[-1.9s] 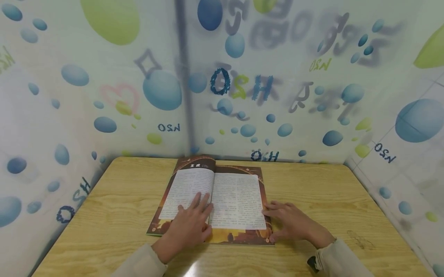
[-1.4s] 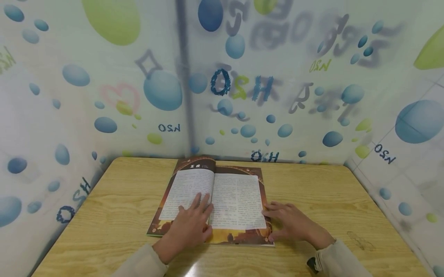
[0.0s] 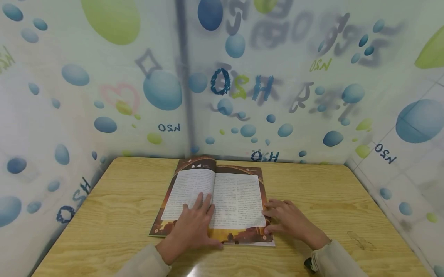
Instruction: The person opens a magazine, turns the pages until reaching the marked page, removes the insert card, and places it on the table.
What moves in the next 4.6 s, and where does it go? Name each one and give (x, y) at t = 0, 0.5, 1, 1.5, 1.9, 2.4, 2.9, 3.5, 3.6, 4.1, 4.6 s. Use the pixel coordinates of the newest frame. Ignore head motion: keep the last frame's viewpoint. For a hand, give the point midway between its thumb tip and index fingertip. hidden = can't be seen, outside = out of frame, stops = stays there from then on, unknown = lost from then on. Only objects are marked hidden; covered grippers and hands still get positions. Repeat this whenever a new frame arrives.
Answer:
left hand: (214, 226) (214, 223) (217, 212) (221, 216) (217, 220) (211, 224) (211, 220) (208, 219) (208, 219) (212, 220) (216, 225)
right hand: (258, 223) (260, 216) (264, 211) (259, 227) stops

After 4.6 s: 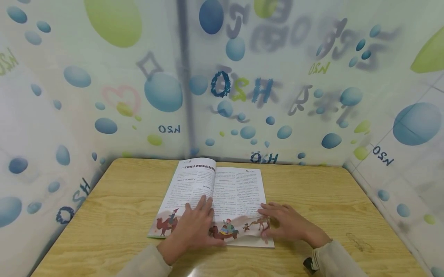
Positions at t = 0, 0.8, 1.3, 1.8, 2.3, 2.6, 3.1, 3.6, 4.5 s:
left hand: (215, 226) (212, 222) (219, 210) (220, 219) (216, 220) (212, 218) (207, 220) (206, 220) (213, 223)
right hand: (255, 223) (263, 201) (262, 216) unknown

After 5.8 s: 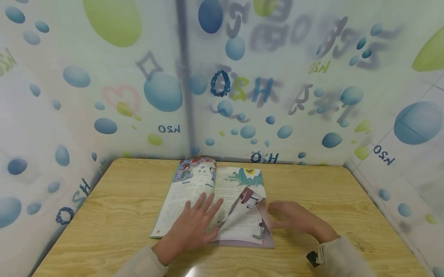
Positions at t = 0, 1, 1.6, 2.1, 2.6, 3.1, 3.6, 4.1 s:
left hand: (217, 214) (216, 223) (209, 218) (209, 217) (208, 217) (215, 223) stops
right hand: (262, 214) (256, 229) (256, 229) unknown

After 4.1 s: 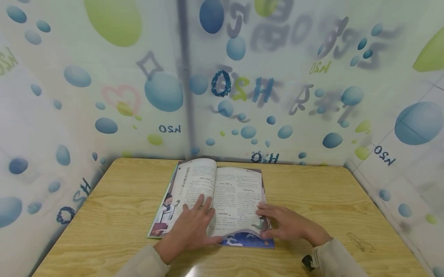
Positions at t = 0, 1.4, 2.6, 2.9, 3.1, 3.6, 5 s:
left hand: (214, 224) (222, 218) (209, 217) (208, 218) (207, 218) (211, 219) (216, 217)
right hand: (255, 223) (256, 230) (256, 229) (256, 230) (256, 230) (255, 229) (268, 204)

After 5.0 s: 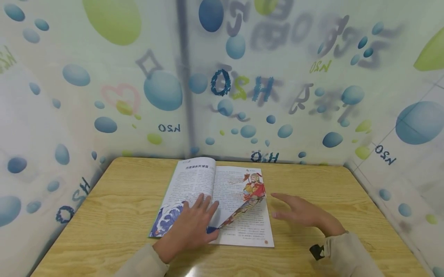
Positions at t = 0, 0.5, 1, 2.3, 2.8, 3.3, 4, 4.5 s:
right hand: (268, 204) (257, 227) (256, 227) (257, 227) (257, 227) (255, 225) (254, 220) (267, 200)

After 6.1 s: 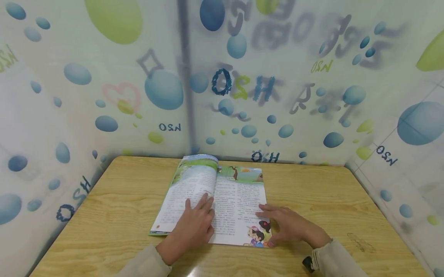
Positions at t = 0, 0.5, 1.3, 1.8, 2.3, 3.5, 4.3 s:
left hand: (206, 219) (206, 219) (211, 220) (216, 227) (215, 225) (222, 216) (209, 219)
right hand: (257, 229) (258, 229) (255, 227) (253, 222) (257, 215) (255, 228) (254, 228)

